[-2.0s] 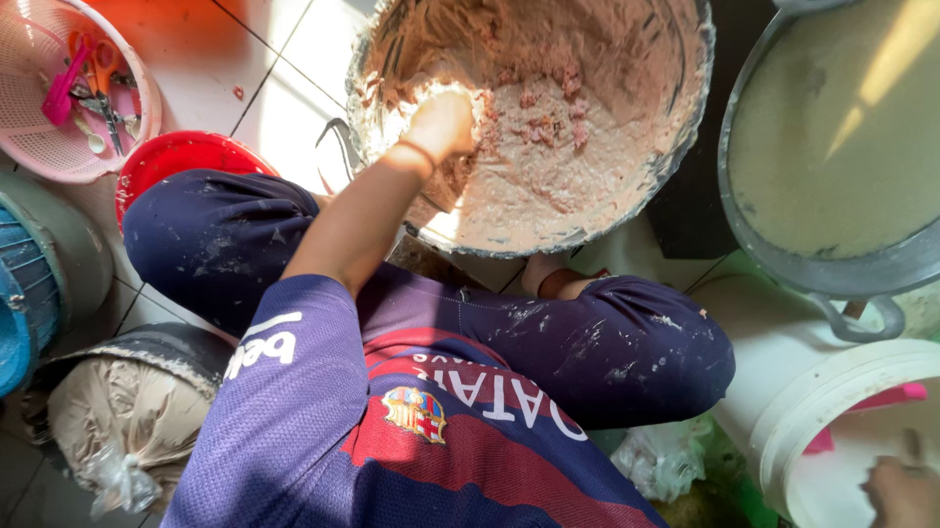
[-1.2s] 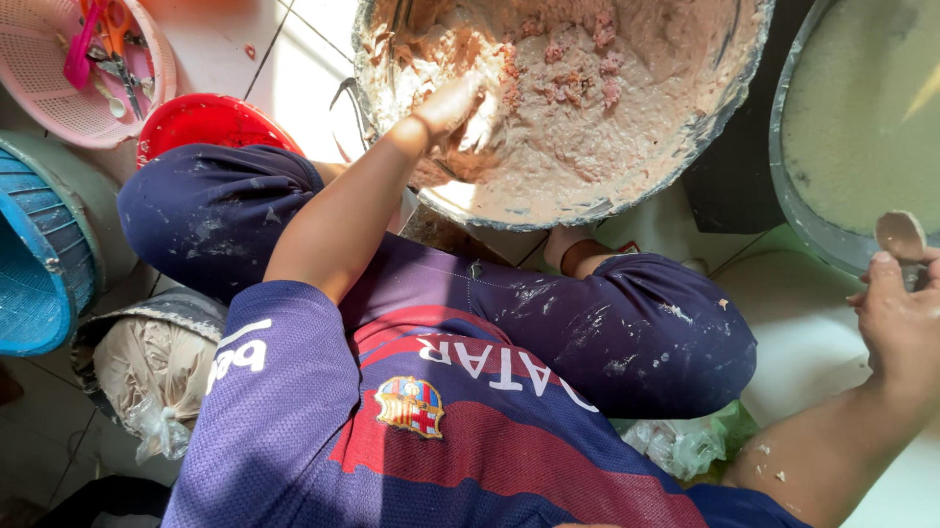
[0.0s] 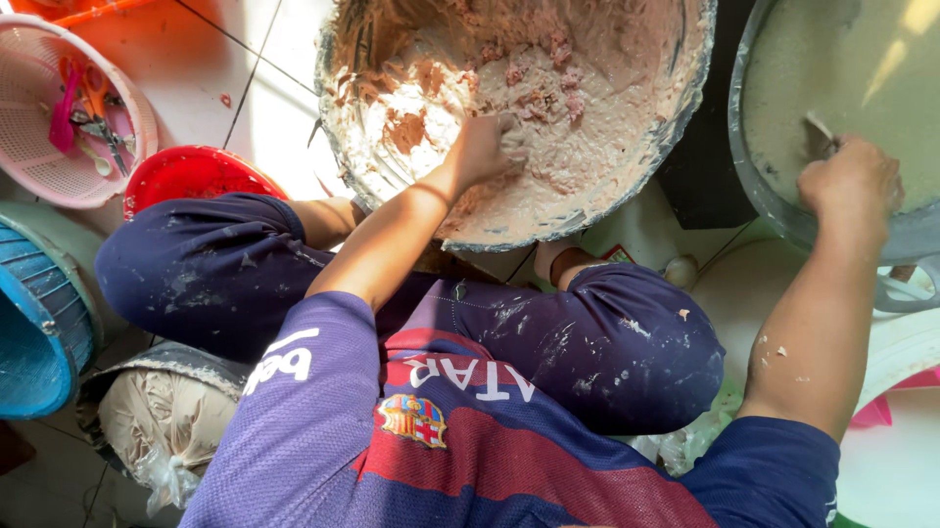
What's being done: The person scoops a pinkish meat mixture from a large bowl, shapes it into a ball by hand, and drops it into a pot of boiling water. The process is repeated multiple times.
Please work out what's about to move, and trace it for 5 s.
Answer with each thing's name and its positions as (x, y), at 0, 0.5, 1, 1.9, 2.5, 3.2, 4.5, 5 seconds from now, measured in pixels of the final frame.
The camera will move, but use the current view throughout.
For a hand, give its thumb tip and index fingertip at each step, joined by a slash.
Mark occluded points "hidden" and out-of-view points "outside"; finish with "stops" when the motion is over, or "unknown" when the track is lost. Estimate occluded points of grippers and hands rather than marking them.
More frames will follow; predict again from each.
metal spoon with dark handle: (822, 133) (684, 119) (608, 161) (830, 116) (639, 135) (646, 152) (874, 61) hidden
pale meatball: hidden (556, 125) (583, 143) hidden hidden hidden hidden hidden
pale meatball: hidden hidden hidden hidden (576, 130) (633, 129) hidden hidden
left hand: (532, 146)/(507, 142) (586, 135)/(572, 122) (581, 159)/(575, 135) (558, 155)/(536, 145) (600, 144)/(584, 121) (549, 170)/(517, 99) (555, 120)/(544, 110) (577, 241)/(578, 202)
right hand: (823, 166)/(837, 146) (705, 146)/(699, 132) (614, 172)/(597, 166) (823, 163)/(843, 122) (653, 159)/(652, 141) (661, 165)/(649, 149) (844, 120)/(869, 94) unknown

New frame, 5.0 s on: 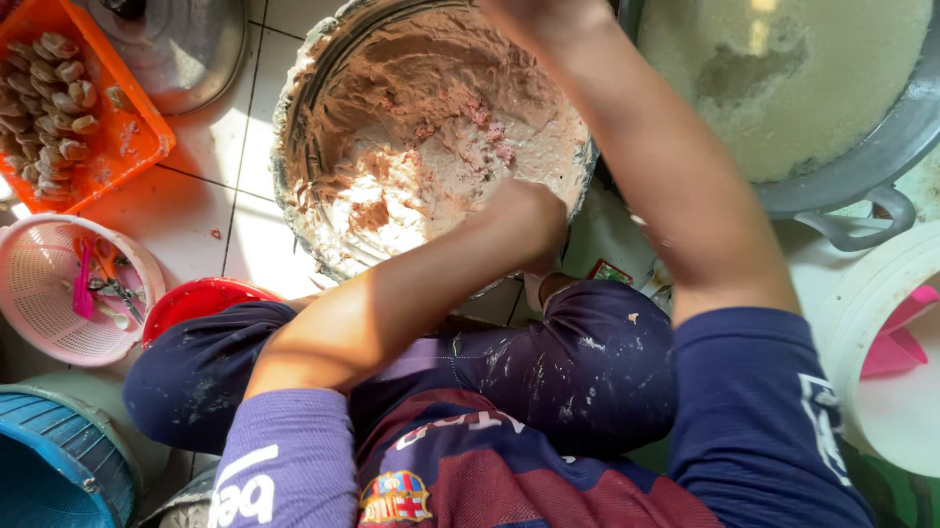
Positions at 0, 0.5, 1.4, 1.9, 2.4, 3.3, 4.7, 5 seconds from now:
metal spoon with dark handle: hidden hidden (567, 161) (542, 208) (745, 114) (751, 128) (746, 117) (654, 155)
pale meatball: hidden hidden (496, 176) (524, 194) (734, 93) hidden hidden hidden
left hand: (534, 271)/(528, 237) (509, 250)/(487, 231) (521, 186)/(505, 165) (522, 213)/(507, 194) (499, 202)/(491, 211) (485, 152)/(473, 133) (525, 186)/(515, 183) (540, 173)/(532, 176)

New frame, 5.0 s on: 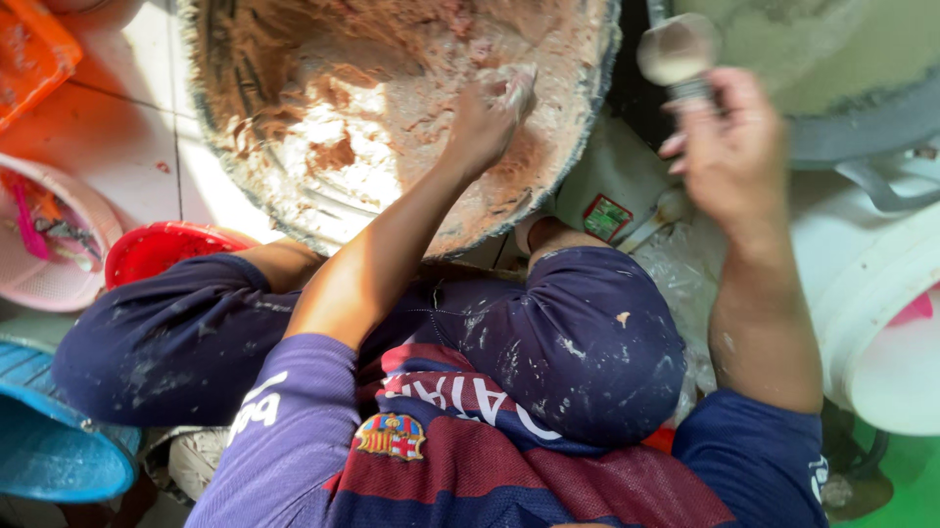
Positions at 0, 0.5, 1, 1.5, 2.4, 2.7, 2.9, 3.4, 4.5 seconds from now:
metal spoon with dark handle: (683, 66) (568, 143) (809, 15) (686, 59) (740, 37) outside (816, 1) (805, 18) (793, 20)
pale meatball: hidden (543, 119) outside hidden hidden hidden hidden hidden hidden
left hand: (536, 90)/(526, 93) (551, 130)/(537, 103) (508, 89)/(482, 102) (536, 78)/(526, 94) (508, 116)/(473, 109) (502, 100)/(480, 91) (487, 54)/(461, 66) (494, 84)/(477, 65) (505, 99)/(501, 98)
right hand: (692, 103)/(693, 81) (580, 148)/(559, 127) (804, 50)/outside (697, 91)/(698, 69) (727, 64)/(714, 45) (803, 57)/outside (803, 69)/(829, 18) (796, 79)/(820, 40) (783, 63)/(826, 11)

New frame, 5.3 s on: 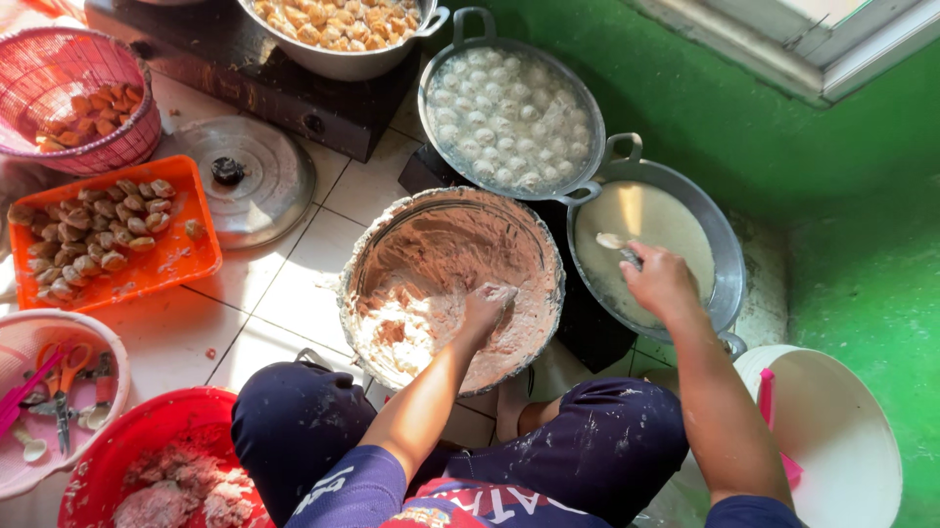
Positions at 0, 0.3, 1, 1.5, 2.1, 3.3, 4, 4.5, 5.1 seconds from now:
metal spoon with dark handle: (618, 246) (587, 261) (574, 277) (574, 278) (532, 278) (511, 266) (584, 261) (570, 282) (664, 256)
pale meatball: hidden hidden hidden hidden hidden hidden (534, 266) (548, 276) (658, 244)
left hand: (514, 291)/(509, 296) (515, 287)/(507, 299) (514, 284)/(507, 292) (514, 285)/(507, 294) (509, 277)/(510, 285) (522, 270)/(520, 268) (555, 275)/(542, 256) (541, 292)/(533, 281) (486, 287)/(460, 267)
right hand: (625, 265)/(632, 244) (594, 277)/(597, 257) (585, 290)/(586, 269) (586, 291)/(585, 271) (548, 294)/(543, 270) (528, 281)/(517, 250) (598, 275)/(590, 259) (577, 282)/(561, 283) (662, 276)/(675, 250)

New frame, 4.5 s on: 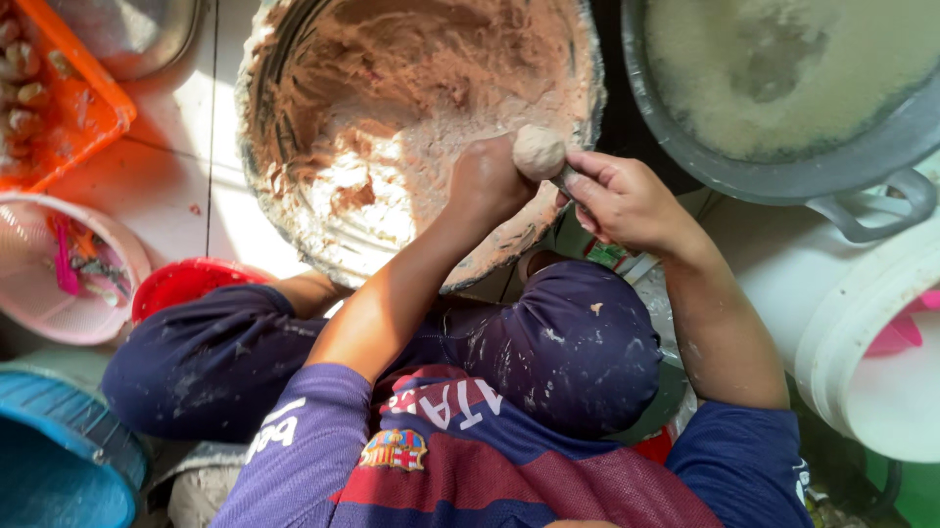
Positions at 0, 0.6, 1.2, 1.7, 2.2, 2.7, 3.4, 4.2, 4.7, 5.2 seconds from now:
metal spoon with dark handle: (560, 175) (788, 62) (528, 54) (388, 151) (422, 137) (387, 130) (451, 110) (566, 73) (588, 68) (551, 66)
pale meatball: (538, 151) (784, 36) hidden hidden hidden hidden hidden hidden hidden hidden
handful of pink minced meat: hidden hidden hidden (205, 365) (232, 336) (254, 343) (119, 222) (486, 76) (481, 89) (503, 95)
left hand: (536, 167)/(525, 148) (472, 146)/(434, 114) (291, 114)/(270, 98) (184, 353)/(174, 359) (244, 322)/(226, 321) (258, 331)/(262, 333) (195, 203)/(158, 179) (518, 95)/(493, 54) (487, 95)/(478, 65) (501, 102)/(495, 74)
right hand: (570, 178)/(548, 174) (773, 103)/(817, 48) (540, 95)/(542, 59) (406, 171)/(395, 137) (431, 157)/(428, 124) (400, 153)/(394, 120) (17, 339)/outside (526, 134)/(546, 102) (558, 126)/(571, 112) (529, 122)/(530, 102)

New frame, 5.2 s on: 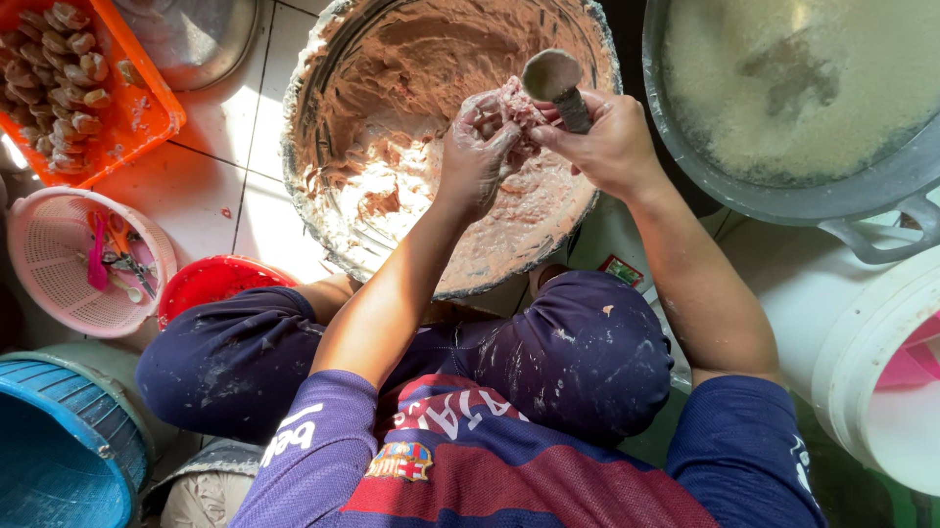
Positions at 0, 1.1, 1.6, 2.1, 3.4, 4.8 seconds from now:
metal spoon with dark handle: (560, 85) (558, 74) (580, 72) (567, 78) (529, 81) (538, 105)
handful of pink minced meat: (515, 113) (515, 120) (489, 128) (498, 126) (510, 124) (497, 127)
left hand: (515, 119)/(510, 95) (519, 138)/(509, 108) (492, 127)/(490, 114) (499, 127)/(499, 107) (514, 130)/(512, 110) (498, 127)/(496, 120)
right hand: (539, 137)/(541, 118) (536, 133)/(542, 119) (555, 127)/(561, 119) (549, 123)/(561, 116) (524, 138)/(522, 120) (541, 147)/(549, 128)

